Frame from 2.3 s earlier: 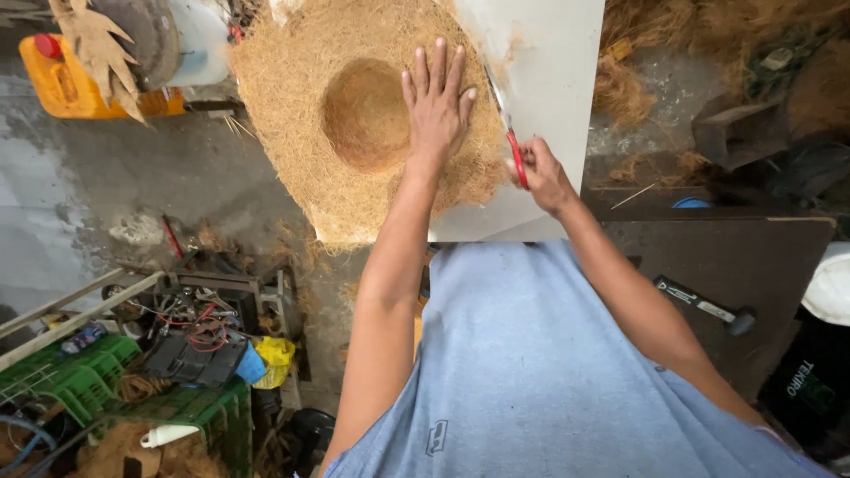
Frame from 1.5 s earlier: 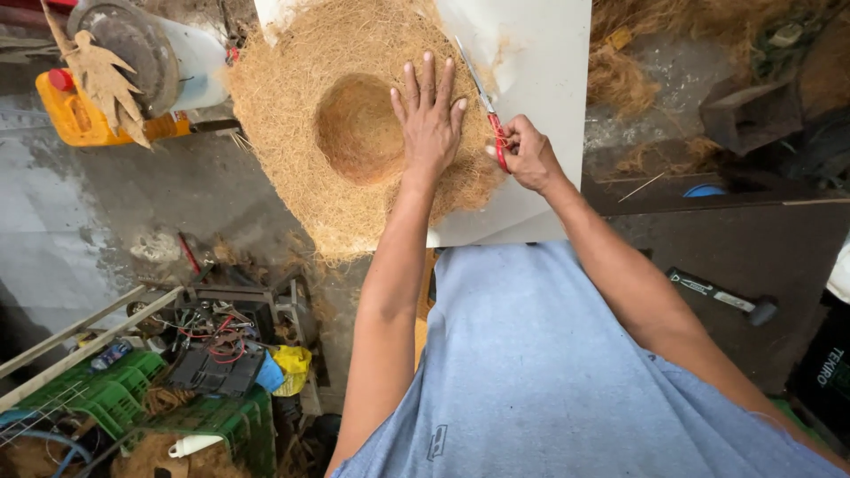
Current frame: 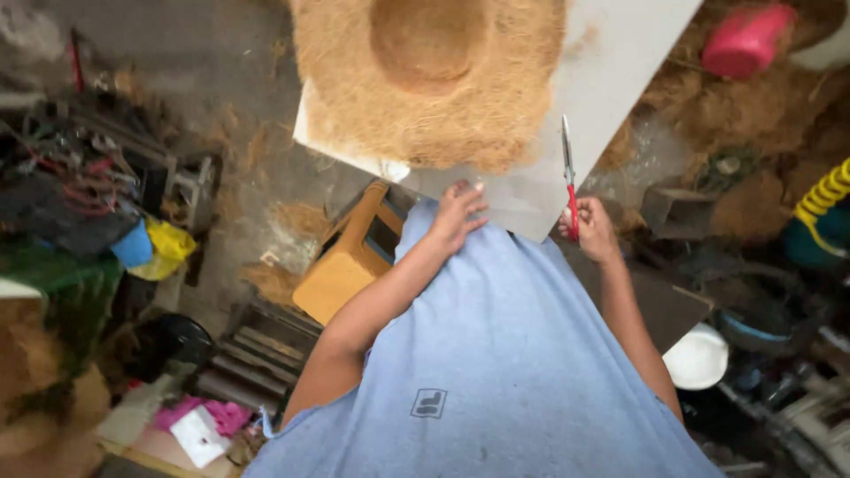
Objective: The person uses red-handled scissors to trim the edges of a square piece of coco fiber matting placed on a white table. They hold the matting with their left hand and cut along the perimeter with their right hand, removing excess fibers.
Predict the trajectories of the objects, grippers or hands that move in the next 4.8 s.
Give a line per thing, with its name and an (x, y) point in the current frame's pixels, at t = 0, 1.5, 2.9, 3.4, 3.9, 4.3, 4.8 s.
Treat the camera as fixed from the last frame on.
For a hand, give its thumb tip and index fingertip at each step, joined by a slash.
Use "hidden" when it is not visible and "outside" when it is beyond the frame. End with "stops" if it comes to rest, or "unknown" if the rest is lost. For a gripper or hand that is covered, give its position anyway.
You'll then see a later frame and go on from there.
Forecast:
red-handled scissors: (570, 181) (506, 209) (429, 235) (399, 218) (391, 214) (390, 233) (385, 213)
square coco fiber mat with molded hollow: (428, 46) (450, 33) (459, 50) (461, 68) (453, 76) (453, 78) (459, 74)
left hand: (481, 186)/(466, 181) (349, 107)/(334, 110) (382, 152)/(376, 145) (378, 157)/(372, 150) (360, 154)/(366, 149) (367, 155)/(371, 155) (370, 152)/(374, 152)
right hand: (563, 213)/(571, 205) (509, 238)/(516, 229) (439, 266)/(446, 254) (398, 249)/(408, 242) (389, 248)/(400, 240) (391, 266)/(400, 257) (382, 245)/(393, 238)

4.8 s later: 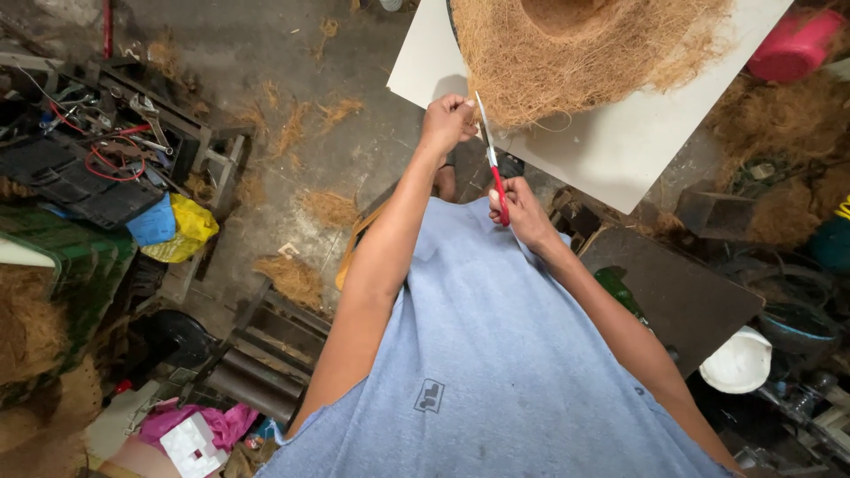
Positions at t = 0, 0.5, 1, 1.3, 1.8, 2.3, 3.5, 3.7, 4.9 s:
red-handled scissors: (493, 161) (488, 156) (486, 154) (486, 153) (484, 140) (481, 140) (475, 125) stops
left hand: (471, 103)/(473, 105) (469, 103)/(471, 110) (466, 104)/(469, 110) (467, 105)/(469, 111) (468, 103)/(470, 109) (463, 41)/(447, 59) (462, 50)/(458, 59) (461, 52)/(456, 61) (455, 56)/(454, 60)
right hand: (490, 193)/(494, 191) (485, 188)/(491, 186) (482, 188)/(489, 186) (480, 189)/(490, 184) (479, 171)/(485, 169) (477, 176)/(486, 173) (470, 159)/(479, 157) (469, 160)/(479, 157) (477, 157)/(480, 157)

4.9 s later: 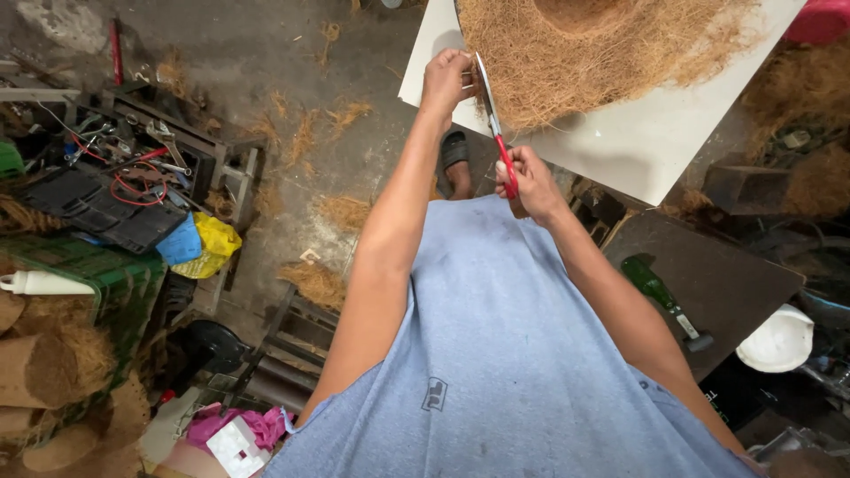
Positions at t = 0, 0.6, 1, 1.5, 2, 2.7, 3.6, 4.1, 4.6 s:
red-handled scissors: (497, 131) (488, 108) (485, 106) (479, 98) (475, 84) (486, 85) (486, 77) (478, 56) (472, 51)
square coco fiber mat with molded hollow: (587, 24) (587, 21) (585, 13) outside outside outside outside outside outside
left hand: (468, 60)/(467, 65) (468, 56)/(463, 63) (465, 55)/(465, 60) (460, 39)/(454, 56) (457, 17)/(448, 35) (461, 21)/(459, 34) outside/(450, 16) outside/(451, 8) outside/(449, 6)
right hand: (498, 164)/(501, 163) (484, 142)/(495, 142) (481, 144)/(493, 142) (480, 132)/(487, 136) (471, 120)/(482, 121) (485, 124)/(496, 121) (491, 115)/(498, 115) (479, 95)/(487, 97) (470, 89)/(480, 88)

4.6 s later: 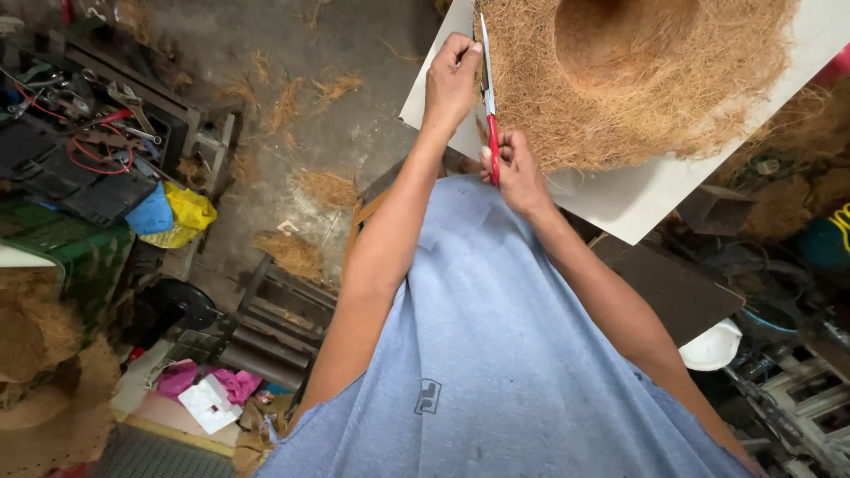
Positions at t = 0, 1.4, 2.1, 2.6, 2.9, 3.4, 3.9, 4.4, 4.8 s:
red-handled scissors: (490, 110) (489, 111) (486, 82) (485, 83) (484, 83) (480, 60) (482, 64) (475, 31) (474, 30)
left hand: (476, 46)/(473, 63) (477, 27)/(470, 43) (472, 30)/(467, 49) (471, 31)/(464, 50) (470, 32)/(466, 49) (469, 35)/(465, 51) (468, 37)/(463, 53) stops
right hand: (483, 150)/(492, 146) (483, 152)/(492, 150) (479, 122)/(489, 123) (477, 127)/(490, 124) (479, 122)/(490, 125) (472, 99)/(486, 102) (474, 106)/(488, 108) (467, 73)/(481, 80) (463, 80)/(480, 78)

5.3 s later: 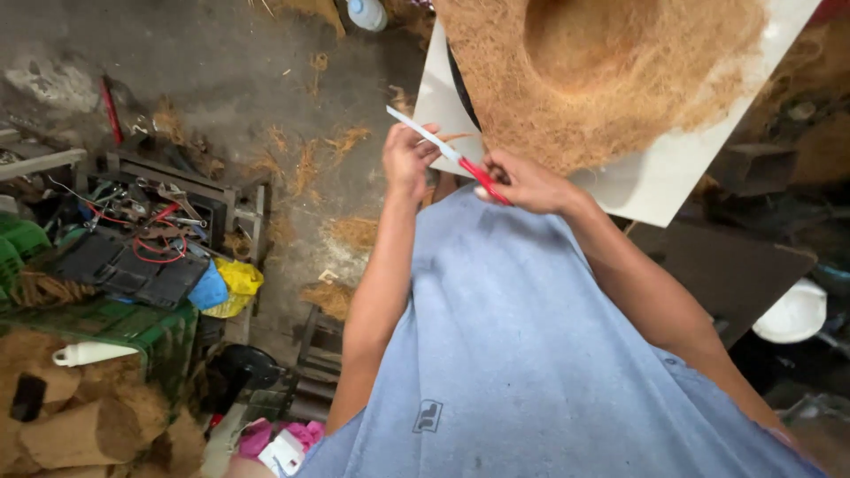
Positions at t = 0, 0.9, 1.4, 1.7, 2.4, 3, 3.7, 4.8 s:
red-handled scissors: (454, 155) (677, 142) (758, 159) (763, 146) (754, 122) (619, 216) (628, 187) (613, 217)
square coco fiber mat with molded hollow: (591, 46) (591, 46) (591, 46) (570, 48) (538, 62) (554, 62) (540, 72) (549, 91)
thin strip of coco fiber: (452, 137) (603, 180) (643, 189) (647, 172) hidden hidden hidden hidden
left hand: (413, 129)/(414, 129) (598, 146)/(591, 136) (564, 128)/(577, 113) (468, 71)/(433, 54) (501, 144)/(482, 144) (555, 196)/(604, 170) (577, 167)/(610, 146) (576, 197)/(616, 172)
right hand: (481, 187)/(481, 175) (636, 196)/(650, 169) (705, 197)/(724, 191) (715, 166)/(737, 171) (721, 143)/(733, 151) (602, 246)/(603, 237) (602, 216)/(611, 215) (603, 246)/(596, 241)

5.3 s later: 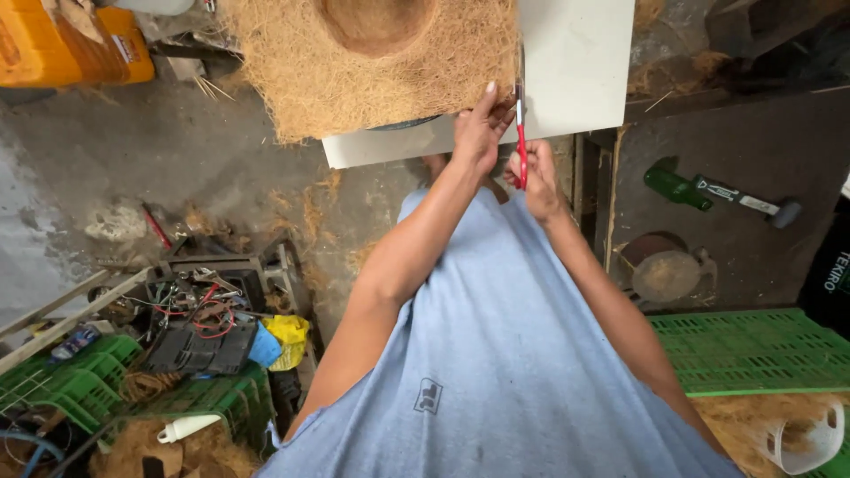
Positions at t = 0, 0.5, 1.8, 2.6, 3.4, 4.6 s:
red-handled scissors: (521, 117) (522, 75) (522, 99) (519, 99) (512, 103) (513, 93)
square coco fiber mat with molded hollow: (377, 27) (376, 22) (378, 24) (377, 23) (370, 8) outside
left hand: (494, 85)/(499, 94) (498, 84)/(496, 97) (501, 82)/(496, 89) (501, 80)/(495, 90) (508, 129)/(495, 145) (487, 46)/(487, 1)
right hand: (511, 157)/(517, 149) (512, 112)/(520, 106) (519, 138)/(523, 135) (514, 141)/(519, 133) (505, 141)/(512, 134) (500, 136)/(515, 123)

